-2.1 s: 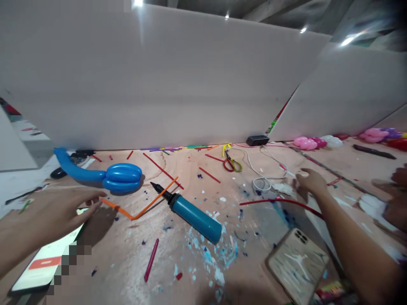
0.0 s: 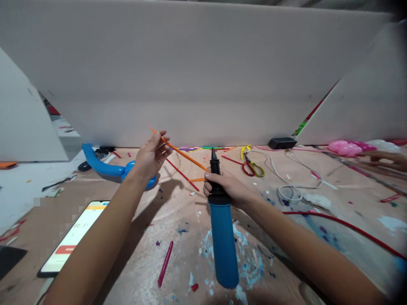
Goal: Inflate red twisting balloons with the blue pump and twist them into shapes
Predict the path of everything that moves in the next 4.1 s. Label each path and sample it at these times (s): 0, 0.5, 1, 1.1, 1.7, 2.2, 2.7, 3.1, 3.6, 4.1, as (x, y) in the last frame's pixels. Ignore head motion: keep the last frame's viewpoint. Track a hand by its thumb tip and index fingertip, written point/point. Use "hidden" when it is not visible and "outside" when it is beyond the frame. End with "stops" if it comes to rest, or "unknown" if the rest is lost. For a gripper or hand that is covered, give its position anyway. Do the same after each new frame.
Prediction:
blue hand pump with black nozzle: (222, 227) (224, 210) (224, 210) (225, 210) (229, 223) (229, 225) (231, 179) (231, 208) (214, 265) (208, 273)
orange twisting balloon: (188, 158) (179, 151) (168, 147) (165, 147) (161, 176) (201, 174) (204, 157) (200, 170) (193, 172) (193, 169)
left hand: (160, 132)/(164, 133) (129, 129)/(135, 130) (101, 123)/(109, 122) (95, 124)/(104, 120) (177, 155)/(179, 161) (199, 186)/(205, 183) (179, 165)/(180, 172) (179, 157)/(182, 153) (187, 157)/(191, 156) (188, 158)/(190, 158)
right hand: (204, 174)/(210, 183) (214, 163)/(218, 169) (214, 162)/(216, 166) (214, 163)/(216, 166) (211, 174)/(201, 163) (224, 173)/(211, 162) (244, 150)/(246, 143) (233, 146)/(229, 156) (201, 187)/(191, 205) (198, 193)/(186, 210)

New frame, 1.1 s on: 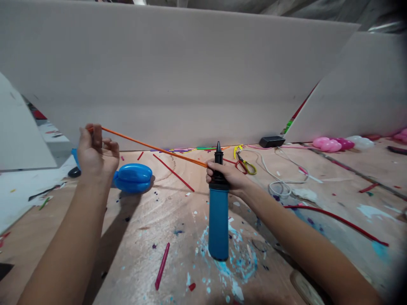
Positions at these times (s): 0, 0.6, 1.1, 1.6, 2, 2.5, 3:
blue hand pump with black nozzle: (219, 208) (223, 220) (222, 222) (224, 178) (225, 206) (209, 262) (203, 271)
orange twisting balloon: (159, 149) (155, 179) (195, 174) (198, 158) (194, 171) (187, 172) (186, 170)
left hand: (85, 128)/(94, 125) (170, 156)/(172, 162) (193, 186)/(199, 183) (173, 166)/(174, 174) (173, 158)/(176, 155) (180, 158)/(184, 157) (181, 159)/(183, 159)
right hand: (207, 163)/(209, 166) (204, 174)/(194, 164) (215, 173)/(204, 162) (235, 149)/(236, 143) (224, 146)/(221, 156) (194, 186)/(185, 205) (192, 193)/(180, 210)

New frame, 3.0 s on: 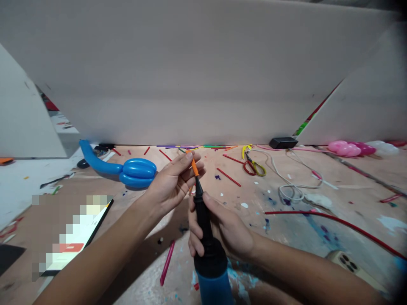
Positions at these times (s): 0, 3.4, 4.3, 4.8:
blue hand pump with black nozzle: (212, 273) hidden hidden (199, 274)
orange twisting balloon: (195, 168) (199, 166) (204, 170) (204, 172)
left hand: (191, 155)/(194, 155) (205, 173)/(202, 168) (207, 172)/(206, 173) (205, 175)/(201, 172)

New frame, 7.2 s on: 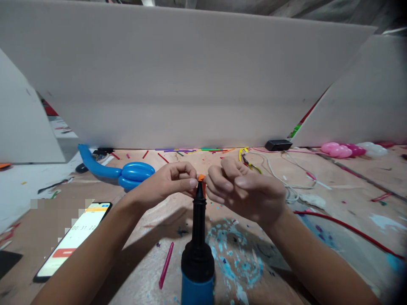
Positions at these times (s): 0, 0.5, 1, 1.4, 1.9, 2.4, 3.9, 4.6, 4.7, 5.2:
blue hand pump with black nozzle: (198, 278) (198, 273) (201, 275) (202, 278) (203, 280) (200, 285) (198, 294) (201, 296) stops
orange twisting balloon: (202, 179) (201, 178) (204, 179) (207, 178) (208, 178) (206, 176) (202, 168) (210, 157) (211, 157) (214, 160)
left hand: (199, 183)/(194, 182) (199, 176)/(195, 178) (197, 188)/(205, 171) (201, 195)/(214, 168) (203, 186)/(207, 182) (198, 185)/(203, 182) (200, 191)/(207, 190) (201, 193)/(208, 194) (201, 194)/(208, 195) (200, 199)/(206, 204)
right hand: (237, 185)/(243, 183) (237, 161)/(239, 172) (214, 184)/(211, 181) (213, 184)/(212, 184) (214, 185)/(212, 186) (210, 185)/(209, 187) (208, 193)/(209, 194) (212, 195)/(211, 196) (211, 196)/(208, 197) (217, 199)/(207, 201)

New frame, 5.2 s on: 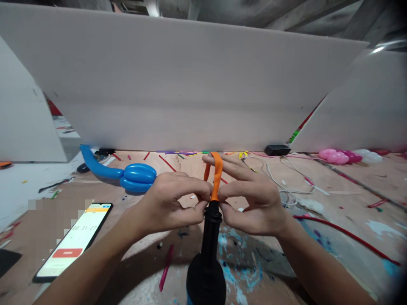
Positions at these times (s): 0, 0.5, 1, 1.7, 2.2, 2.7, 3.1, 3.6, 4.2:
blue hand pump with black nozzle: (206, 294) (207, 295) (206, 298) (205, 300) (207, 301) (209, 304) (206, 299) (199, 282) (198, 202)
orange twisting balloon: (218, 164) (218, 168) (217, 168) (217, 170) (217, 173) (218, 176) (213, 169) (205, 167) (171, 193)
left hand: (203, 201)/(209, 205) (203, 209)/(208, 214) (202, 203)/(212, 208) (201, 210)/(211, 216) (208, 209)/(210, 218) (204, 212)/(210, 221) (202, 190)/(196, 194) (210, 176)/(218, 202) (170, 139)/(174, 141)
right hand: (220, 201)/(210, 202) (223, 207)/(213, 211) (221, 206)/(218, 208) (223, 208)/(218, 211) (223, 212)/(222, 215) (225, 214)/(221, 217) (220, 203)/(216, 205) (212, 189)/(208, 187) (190, 180)/(186, 188)

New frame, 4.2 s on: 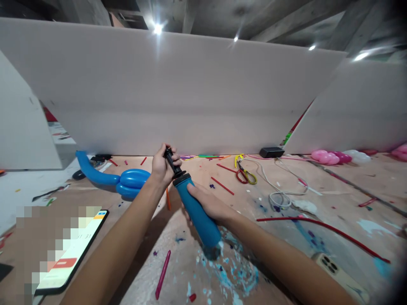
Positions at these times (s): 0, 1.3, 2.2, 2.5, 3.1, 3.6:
blue hand pump with black nozzle: (194, 206) (188, 224) (194, 213) (207, 220) (211, 232) (200, 231)
orange twisting balloon: (168, 197) (162, 156) (179, 150) (185, 144) (188, 155) (188, 155)
left hand: (166, 144)/(170, 147) (168, 156)/(168, 159) (181, 150)/(187, 156) (193, 160)/(192, 141) (185, 153)/(190, 153) (190, 136)/(191, 139)
right hand: (185, 184)/(183, 193) (182, 193)/(176, 208) (189, 183)/(185, 191) (196, 188)/(190, 192) (204, 208)/(195, 218) (194, 187)/(189, 195)

